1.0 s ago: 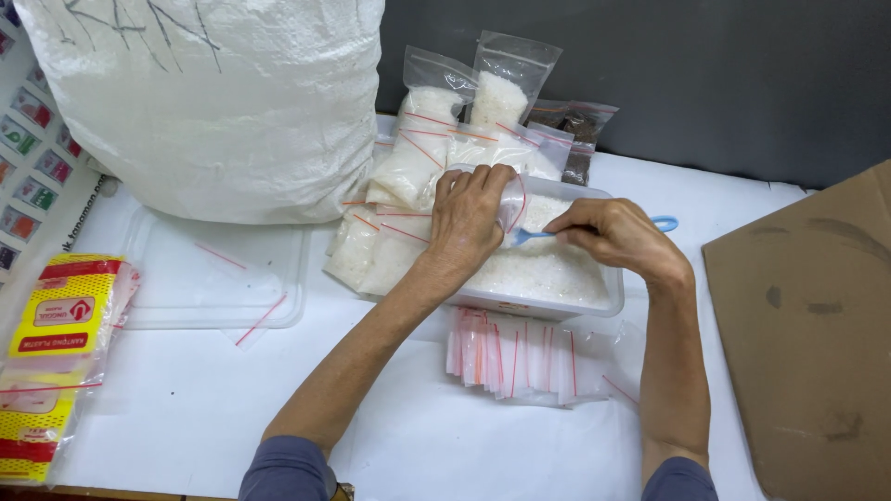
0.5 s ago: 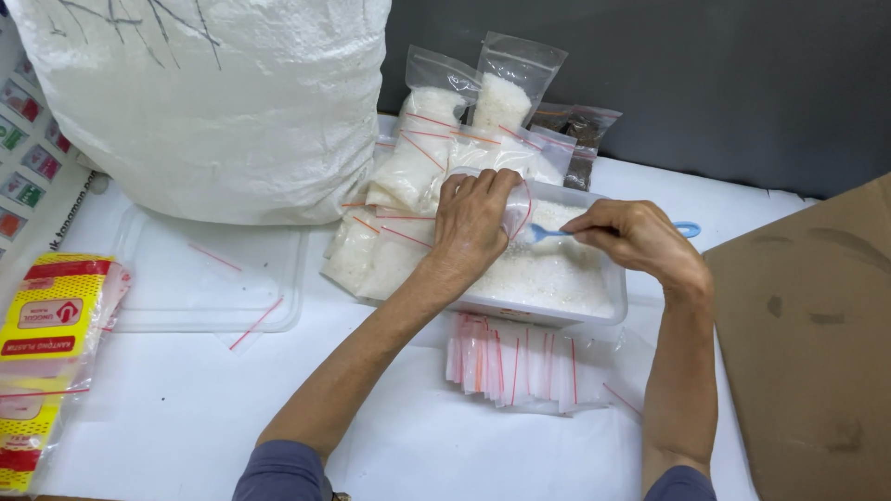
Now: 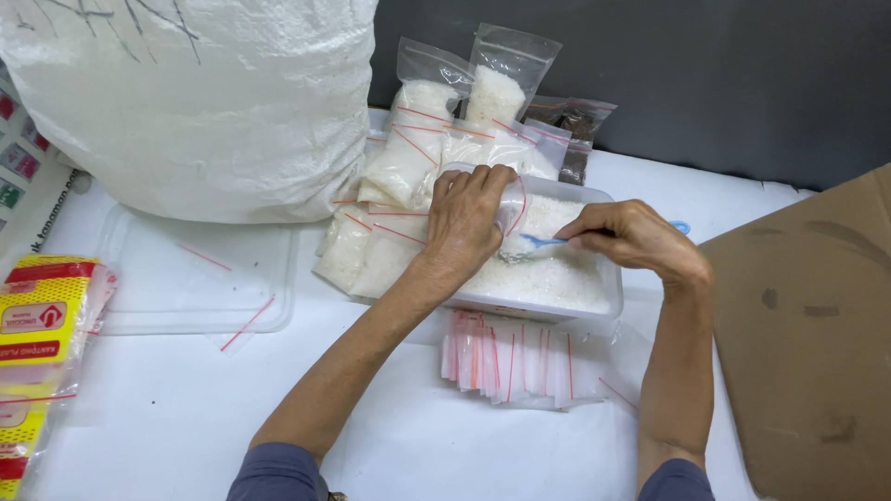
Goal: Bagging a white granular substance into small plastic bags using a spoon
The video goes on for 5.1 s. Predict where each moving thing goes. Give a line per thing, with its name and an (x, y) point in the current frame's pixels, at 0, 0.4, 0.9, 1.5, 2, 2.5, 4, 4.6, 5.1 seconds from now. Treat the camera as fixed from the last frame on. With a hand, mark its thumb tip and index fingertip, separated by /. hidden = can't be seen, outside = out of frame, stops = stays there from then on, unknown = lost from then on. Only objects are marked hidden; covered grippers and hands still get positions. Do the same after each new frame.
blue plastic spoon: (596, 238) (631, 224) (605, 227) (565, 216) (660, 225) (579, 249) (632, 223) (566, 250) (622, 237)
left hand: (485, 215)/(511, 177) (475, 225)/(513, 184) (491, 218)/(525, 192) (470, 210)/(496, 163) (469, 208)/(496, 171) (478, 207)/(501, 164) (483, 212)/(508, 183) (481, 210)/(506, 179) (480, 216)/(512, 184)
right hand: (573, 243)/(557, 239) (621, 225)/(606, 218) (564, 222)/(554, 215) (522, 209)/(513, 212) (614, 231)/(608, 229) (547, 261)/(528, 257) (583, 216)/(576, 214) (533, 258)/(518, 258) (592, 238)/(580, 231)

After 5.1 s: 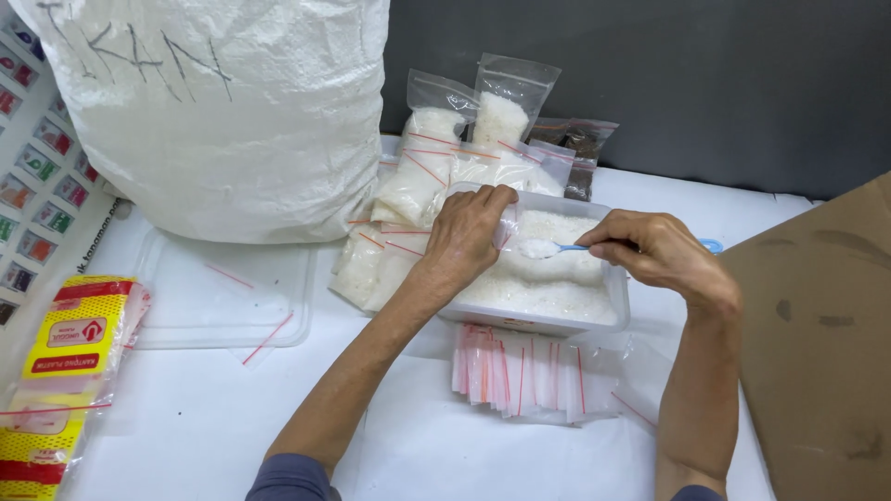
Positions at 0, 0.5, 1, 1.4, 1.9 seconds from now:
blue plastic spoon: (621, 248) (593, 240) (627, 243) (574, 262) (625, 239)
right hand: (592, 249)/(581, 243) (555, 233)/(548, 228) (587, 248)/(581, 245) (545, 271)/(529, 270) (600, 242)/(586, 239)

